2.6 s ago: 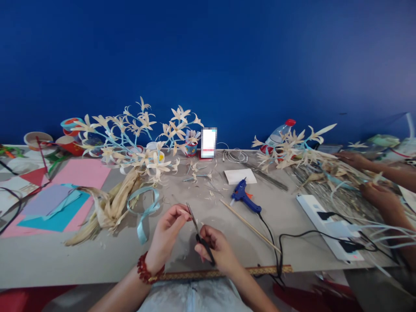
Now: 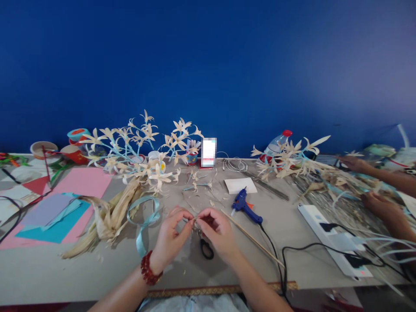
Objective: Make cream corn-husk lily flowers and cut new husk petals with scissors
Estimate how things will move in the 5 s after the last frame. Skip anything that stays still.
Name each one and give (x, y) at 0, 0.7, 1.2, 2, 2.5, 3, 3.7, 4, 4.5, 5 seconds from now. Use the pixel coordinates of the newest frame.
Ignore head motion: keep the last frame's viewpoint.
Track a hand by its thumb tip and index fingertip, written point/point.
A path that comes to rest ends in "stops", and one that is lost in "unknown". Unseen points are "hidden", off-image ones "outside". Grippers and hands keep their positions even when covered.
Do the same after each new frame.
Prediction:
small cream husk petal: (195, 221) (197, 223) (197, 223) (199, 229) (197, 229) (197, 227) (197, 225) (196, 225) (198, 228) (200, 228)
left hand: (193, 221)/(195, 224) (185, 218)/(189, 222) (186, 219)/(190, 224) (196, 227)/(199, 233) (193, 227)/(196, 233) (191, 227)/(195, 233) (190, 226)/(194, 232) (189, 226)/(194, 231) (192, 226)/(197, 231) (196, 225)/(199, 229)
right hand: (198, 219)/(198, 221) (209, 225)/(208, 231) (211, 227)/(209, 229) (203, 226)/(201, 231) (199, 229)/(196, 229) (203, 227)/(200, 224) (206, 220)/(204, 224) (202, 225)/(199, 226) (202, 229)/(200, 235) (204, 228)/(200, 232)

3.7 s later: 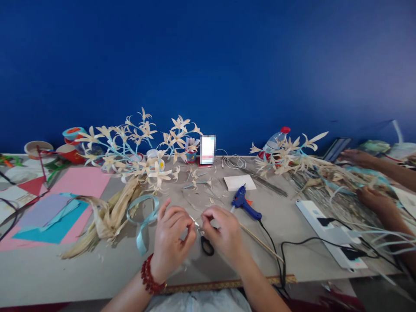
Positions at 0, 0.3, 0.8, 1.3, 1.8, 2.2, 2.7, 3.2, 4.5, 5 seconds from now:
small cream husk petal: (198, 223) (196, 223) (198, 225) (201, 225) (201, 224) (200, 225) (198, 224) (197, 223) (202, 191) (203, 190)
left hand: (190, 224)/(194, 229) (190, 224)/(194, 229) (193, 224)/(197, 229) (196, 223)/(200, 227) (194, 224)/(198, 226) (195, 224)/(199, 230) (194, 225)/(199, 230) (190, 224)/(199, 224) (185, 216)/(185, 220) (185, 217)/(185, 220)
right hand: (206, 217)/(204, 221) (202, 222)/(200, 224) (203, 226)/(201, 232) (205, 225)/(201, 229) (207, 223)/(203, 226) (204, 223)/(202, 227) (201, 223)/(199, 226) (202, 222)/(200, 228) (204, 190)/(201, 192) (207, 191)/(204, 193)

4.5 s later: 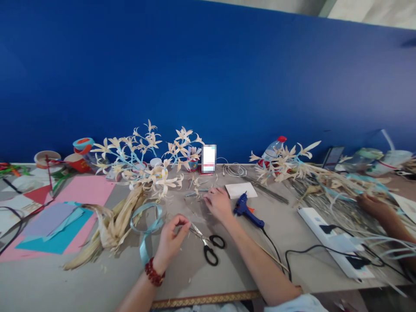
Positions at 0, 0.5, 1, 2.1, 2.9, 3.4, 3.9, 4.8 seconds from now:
bunch of dried corn husks: (99, 238) (99, 238) (99, 238) (99, 238) (105, 229) (161, 241) (251, 260) (239, 236)
single cream corn husk leaf: hidden hidden hidden hidden hidden hidden (182, 231) (199, 229)
left hand: (189, 223)/(189, 227) (189, 224)/(189, 228) (201, 259)/(214, 256) (189, 254)/(205, 241) (117, 228)/(102, 221) unknown
right hand: (206, 198)/(204, 200) (210, 198)/(207, 201) (184, 259)/(180, 233) (205, 244)/(199, 233) (216, 244)/(211, 247) (217, 244)/(212, 246) (208, 274)/(203, 242) (209, 255)/(207, 238)

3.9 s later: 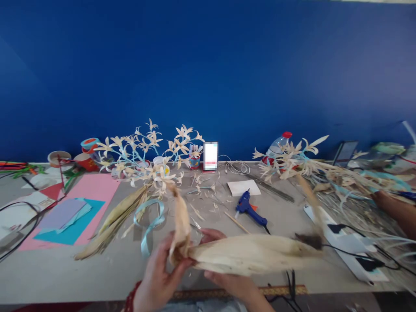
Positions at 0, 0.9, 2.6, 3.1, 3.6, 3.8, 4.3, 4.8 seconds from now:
bunch of dried corn husks: (247, 255) (236, 231) (315, 240) (204, 227) (106, 215) stops
single cream corn husk leaf: (181, 225) (198, 224) (179, 235) (175, 237) (172, 239) (171, 239) (186, 244) (182, 245)
left hand: (184, 256)/(181, 239) (203, 249)/(204, 231) (173, 265)/(174, 253) unknown
right hand: (205, 267)/(201, 237) (207, 249)/(206, 234) (289, 238)/(275, 249) (222, 266)/(208, 223) (210, 245)/(205, 240) (196, 267)/(191, 256) (215, 242)/(217, 253) (209, 240)/(209, 248)

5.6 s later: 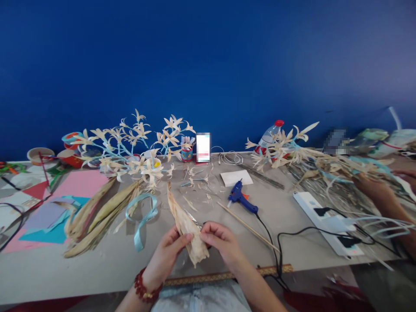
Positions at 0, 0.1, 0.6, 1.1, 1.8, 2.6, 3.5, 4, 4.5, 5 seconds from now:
single cream corn husk leaf: (187, 229) (188, 229) (188, 230) (188, 229) (190, 223) hidden (190, 222) (190, 220) (189, 220) (154, 246)
left hand: (192, 233)/(195, 224) (192, 234)/(195, 225) (193, 238)/(198, 233) (192, 239)/(194, 226) (189, 222)/(191, 220) unknown
right hand: (200, 234)/(204, 240) (201, 234)/(205, 242) (199, 234)/(204, 246) (196, 231)/(198, 231) (198, 223)/(199, 233) (195, 251)/(198, 256) (196, 238)/(201, 241) (197, 238)/(202, 240) (201, 240)/(204, 246) (261, 208)/(260, 210)

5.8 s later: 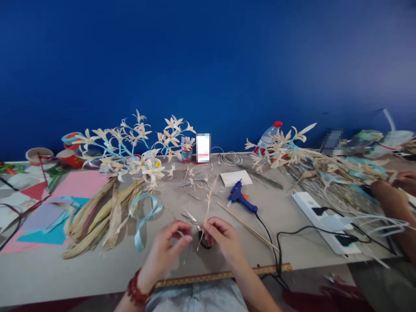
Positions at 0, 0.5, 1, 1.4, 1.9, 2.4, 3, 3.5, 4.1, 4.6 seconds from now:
thin corn husk strip: (207, 212) (208, 213) (205, 202) (213, 207) (210, 208) (208, 208) (211, 209) (204, 211) (216, 216) (213, 213)
long wooden skewer: (248, 226) (248, 226) (244, 217) (190, 215) (186, 215) (184, 215) (182, 217) (182, 219) (180, 223) (178, 224)
left hand: (188, 235)/(188, 231) (195, 231)/(195, 238) (191, 225)/(192, 227) (195, 227)/(195, 231) (192, 228)/(192, 234) (190, 229)/(191, 234) (189, 230)/(191, 236) (188, 233)/(189, 239) (187, 235)/(187, 240) (186, 237)/(187, 241)
right hand: (204, 224)/(205, 232) (216, 222)/(215, 224) (241, 220)/(239, 218) (199, 225)/(202, 234) (196, 226)/(197, 237) (195, 225)/(193, 238) (193, 229)/(192, 244) (192, 232)/(191, 247) (192, 238)/(190, 251) (191, 237)/(191, 252)

